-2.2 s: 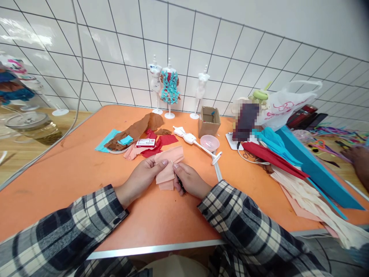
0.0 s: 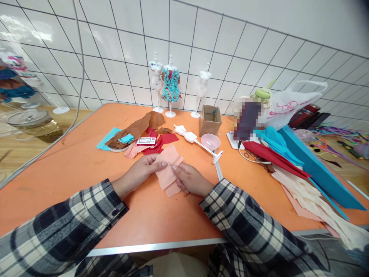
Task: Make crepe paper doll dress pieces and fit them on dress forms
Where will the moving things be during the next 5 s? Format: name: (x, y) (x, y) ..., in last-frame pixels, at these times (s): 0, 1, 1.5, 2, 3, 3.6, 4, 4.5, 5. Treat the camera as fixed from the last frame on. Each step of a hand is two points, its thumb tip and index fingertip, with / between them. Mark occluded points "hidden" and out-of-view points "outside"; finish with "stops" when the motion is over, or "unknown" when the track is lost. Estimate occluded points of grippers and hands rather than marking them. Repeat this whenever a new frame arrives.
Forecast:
pink crepe paper piece: (168, 168) (168, 171) (168, 172) (168, 171) (167, 173) (168, 175) (167, 173) (167, 174) (164, 175)
left hand: (169, 164)/(172, 164) (171, 165)/(170, 170) (171, 164)/(170, 170) (167, 162)/(170, 169) (169, 163)/(172, 172) (171, 165)/(176, 174) (169, 162)/(172, 171) (171, 165)/(173, 174) (168, 162)/(168, 174)

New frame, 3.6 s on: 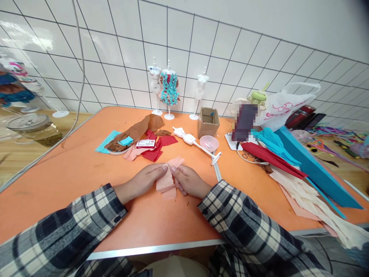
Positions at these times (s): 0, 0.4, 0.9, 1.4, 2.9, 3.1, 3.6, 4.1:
pink crepe paper piece: (167, 177) (166, 175) (166, 176) (163, 177) (164, 182) (164, 182) (162, 173) (167, 169)
black thread snips: hidden hidden hidden hidden hidden hidden (188, 168) (186, 156)
left hand: (170, 167)/(175, 176) (168, 164)/(171, 172) (170, 167)/(172, 176) (167, 164)/(167, 176) (170, 167)/(172, 182) (169, 167)/(171, 182) (163, 157)/(160, 167) (162, 156)/(163, 145)
right hand: (169, 167)/(175, 180) (171, 166)/(175, 181) (170, 167)/(172, 178) (171, 167)/(171, 179) (169, 166)/(170, 178) (169, 166)/(172, 180) (185, 153)/(181, 165) (181, 160)/(181, 159)

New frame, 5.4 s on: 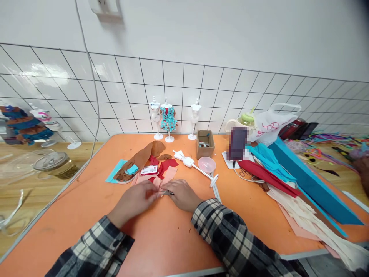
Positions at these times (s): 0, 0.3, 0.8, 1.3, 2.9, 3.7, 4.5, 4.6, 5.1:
pink crepe paper piece: (168, 176) (167, 175) (159, 173) (164, 189) stops
black thread snips: (167, 192) (164, 195) (156, 190) (170, 177) (153, 171) stops
white tape roll: (125, 180) (125, 180) (126, 180) (126, 180) (126, 177) (97, 164) (105, 170) (107, 171) (118, 174)
turquoise crepe paper sheet: (115, 172) (115, 172) (115, 172) (115, 172) (128, 165) (108, 178) (121, 173) stops
brown crepe paper: (141, 158) (141, 158) (141, 158) (142, 157) (150, 155) (153, 156) stops
long white cable: (92, 152) (92, 152) (92, 152) (92, 152) (92, 152) (92, 152) (122, 159) (127, 160) (123, 159)
left hand: (156, 191)/(156, 191) (149, 177)/(151, 172) (147, 177)/(150, 173) (126, 174)/(128, 169) (130, 176)/(126, 181) (100, 166)/(109, 170) unknown
right hand: (167, 194)/(160, 190) (166, 194)/(162, 190) (159, 190)/(155, 184) (169, 177)/(161, 171) (153, 172)/(152, 164) (150, 176)/(152, 166) (154, 172)/(154, 165) stops

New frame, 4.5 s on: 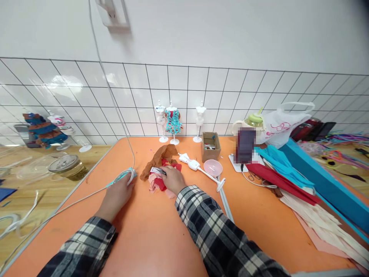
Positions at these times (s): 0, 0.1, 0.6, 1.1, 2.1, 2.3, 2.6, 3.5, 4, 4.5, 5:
black thread snips: (160, 172) (160, 172) (161, 172) (162, 173) (196, 184) (194, 181) (190, 189) (188, 190) (189, 191) (189, 192) (190, 194)
white tape roll: (113, 172) (114, 172) (124, 176) (143, 172) (175, 187) (175, 179) (172, 186) (169, 186) (168, 189) (175, 184) (177, 181)
turquoise crepe paper sheet: (127, 175) (129, 174) (129, 174) (151, 191) (141, 192) stops
right hand: (159, 174)/(159, 168) (159, 175)/(159, 168) (159, 175)/(158, 168) (158, 176)/(158, 169) (188, 185)/(184, 183) (186, 184)/(183, 184) (181, 191)/(179, 189) (180, 192)/(180, 191) (181, 193)/(179, 186) (179, 196)/(177, 188) (179, 195)/(180, 195)

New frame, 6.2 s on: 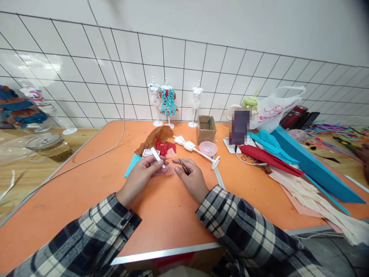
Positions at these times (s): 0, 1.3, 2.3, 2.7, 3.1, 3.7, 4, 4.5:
black thread snips: (184, 166) (177, 169) hidden hidden (178, 190) stops
white tape roll: (157, 158) (149, 155) (154, 158) stops
left hand: (164, 161)/(165, 159) (161, 160)/(158, 147) (163, 163)/(161, 150) (165, 165)/(163, 152) (166, 166)/(163, 152) (166, 166)/(163, 151) (164, 163)/(162, 150) (167, 167)/(165, 154)
right hand: (174, 169)/(170, 164) (172, 170)/(171, 173) (171, 174)/(168, 183) stops

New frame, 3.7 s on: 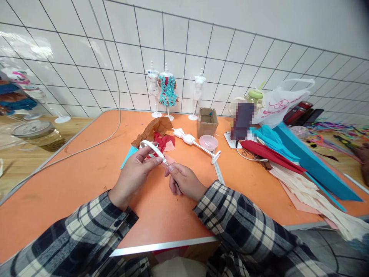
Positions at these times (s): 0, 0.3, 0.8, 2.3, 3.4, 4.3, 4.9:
black thread snips: (176, 185) (177, 184) (177, 185) hidden (181, 161) hidden hidden
white tape roll: (152, 151) (152, 151) (154, 152) (153, 151) (159, 152) (152, 149) (156, 150)
left hand: (164, 159)/(161, 143) (162, 156)/(160, 142) (165, 160)/(163, 146) (166, 160)/(161, 144) (171, 167)/(167, 145) (168, 162)/(164, 145) (172, 167)/(168, 153)
right hand: (169, 166)/(166, 176) (169, 165)/(167, 176) (170, 166)/(167, 176) (167, 167)/(167, 177) (170, 168)/(173, 169) (169, 167)/(166, 173) (167, 169)/(166, 174)

